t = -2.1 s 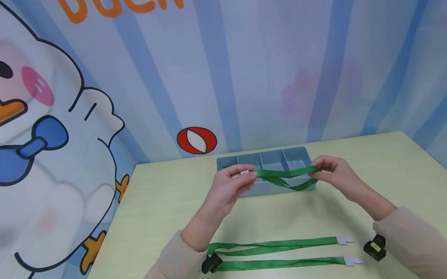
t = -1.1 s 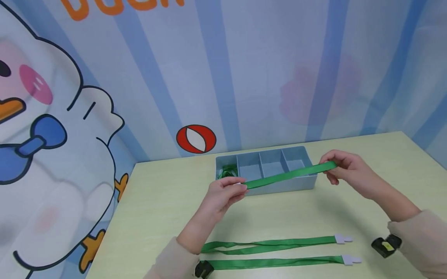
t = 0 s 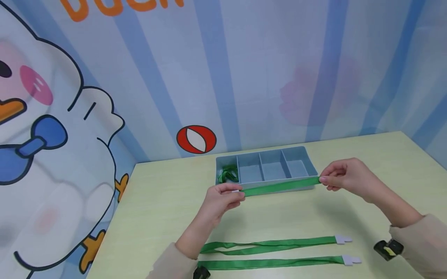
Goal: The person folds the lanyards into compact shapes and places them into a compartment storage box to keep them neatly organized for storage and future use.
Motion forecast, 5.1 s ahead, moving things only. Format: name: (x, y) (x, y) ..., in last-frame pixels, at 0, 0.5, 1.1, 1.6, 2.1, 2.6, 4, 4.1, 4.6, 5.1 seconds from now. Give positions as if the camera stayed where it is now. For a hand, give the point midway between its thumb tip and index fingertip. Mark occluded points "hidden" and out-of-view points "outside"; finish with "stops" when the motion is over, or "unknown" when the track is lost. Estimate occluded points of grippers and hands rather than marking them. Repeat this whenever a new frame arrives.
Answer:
green lanyard with white clip: (281, 187) (284, 190) (285, 196) (286, 199) (282, 196) (287, 197) (292, 192) stops
left hand: (241, 186) (247, 186) (265, 186) (275, 187) (275, 185) (275, 185) (267, 189) (269, 190) (266, 189) (271, 191)
right hand: (312, 178) (311, 175) (295, 180) (279, 188) (278, 186) (279, 185) (301, 190) (303, 191) (299, 184) (298, 186)

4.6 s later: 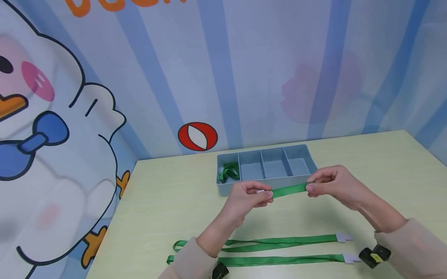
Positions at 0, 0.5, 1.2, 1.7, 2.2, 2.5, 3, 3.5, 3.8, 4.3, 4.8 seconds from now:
green lanyard with white clip: (289, 190) (290, 192) (292, 191) (290, 193) (288, 190) (287, 190) (293, 187) (293, 187) (293, 188) (289, 198) (287, 204)
left hand: (267, 187) (272, 189) (280, 186) (282, 186) (281, 183) (282, 185) (281, 184) (281, 184) (280, 185) (281, 194) (279, 202)
right hand: (301, 182) (299, 184) (298, 185) (286, 186) (284, 186) (282, 188) (290, 183) (291, 183) (288, 182) (285, 193) (284, 198)

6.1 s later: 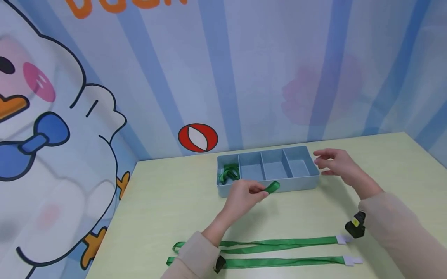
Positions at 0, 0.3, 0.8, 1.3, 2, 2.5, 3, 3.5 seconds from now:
green lanyard with white clip: (271, 188) (267, 185) (262, 182) (258, 177) (254, 165) (254, 160) (255, 165) (255, 168)
left hand: (265, 189) (260, 186) (256, 183) (253, 178) (250, 167) (250, 161) (249, 164) (248, 167)

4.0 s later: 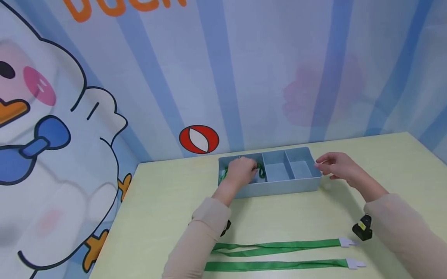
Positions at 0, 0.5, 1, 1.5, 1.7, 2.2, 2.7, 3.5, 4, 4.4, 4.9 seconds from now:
green lanyard with white clip: (271, 248) (271, 248) (271, 248) (272, 253) (274, 252) (278, 240) (280, 225) (279, 199) (267, 191) (278, 194) (277, 192)
left hand: (254, 169) (279, 225) (285, 233) (301, 237) (301, 235) (276, 226) (221, 217) (194, 198) (179, 189) (200, 197) (195, 200)
right hand: (307, 162) (302, 218) (309, 235) (307, 235) (308, 231) (314, 224) (342, 209) (354, 188) (348, 185) (349, 183) (350, 180)

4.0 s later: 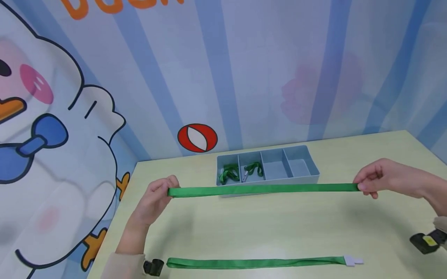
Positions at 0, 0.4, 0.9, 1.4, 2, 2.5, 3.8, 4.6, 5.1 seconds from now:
green lanyard with white clip: (265, 189) (276, 192) (276, 190) (278, 186) (282, 184) (280, 194) (287, 203) (280, 199) (290, 178)
left hand: (177, 187) (198, 196) (193, 198) (194, 192) (196, 183) (213, 173) (269, 177) (265, 171) (259, 175)
right hand: (345, 183) (346, 181) (347, 178) (352, 174) (355, 159) (330, 150) (267, 174) (274, 180) (292, 160)

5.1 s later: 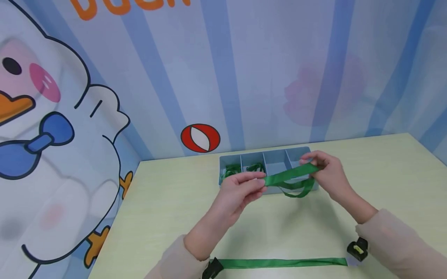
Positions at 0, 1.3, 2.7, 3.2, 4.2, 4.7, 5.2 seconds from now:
green lanyard with white clip: (292, 178) (282, 197) (282, 192) (287, 191) (284, 196) stops
left hand: (262, 175) (238, 182) (240, 185) (243, 185) (245, 193) (249, 188) (259, 187)
right hand: (295, 161) (317, 198) (323, 187) (328, 183) (318, 183) (315, 180) (305, 180)

